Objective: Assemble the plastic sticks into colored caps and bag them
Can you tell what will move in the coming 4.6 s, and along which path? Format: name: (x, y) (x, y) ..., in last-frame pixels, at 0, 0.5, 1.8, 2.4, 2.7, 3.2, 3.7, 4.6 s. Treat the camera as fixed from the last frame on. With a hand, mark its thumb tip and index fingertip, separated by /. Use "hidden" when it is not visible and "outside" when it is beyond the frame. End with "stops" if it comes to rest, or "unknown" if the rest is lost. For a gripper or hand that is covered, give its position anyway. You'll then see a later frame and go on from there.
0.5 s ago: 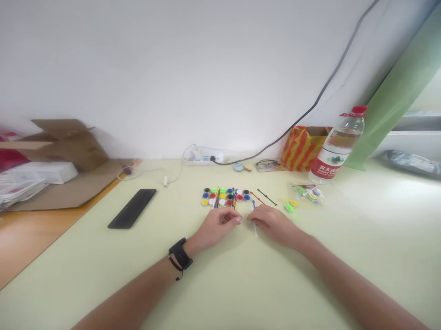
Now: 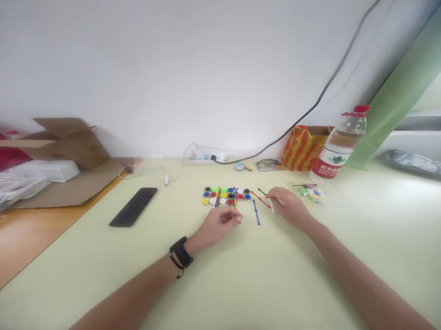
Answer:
blue plastic stick: (256, 213) (256, 213) (270, 205) (256, 201) (255, 200) (255, 214) (246, 214) (235, 220)
blue round cap: (247, 197) (247, 197) (247, 197) (247, 197) (247, 197) (247, 213) (240, 221) (240, 218)
right hand: (273, 199)/(265, 202) (276, 200)/(273, 203) (266, 205)/(262, 207) (267, 209)/(259, 210) (268, 210)/(259, 211) (266, 216)/(267, 222) (251, 219)/(253, 216) (250, 220)/(242, 220)

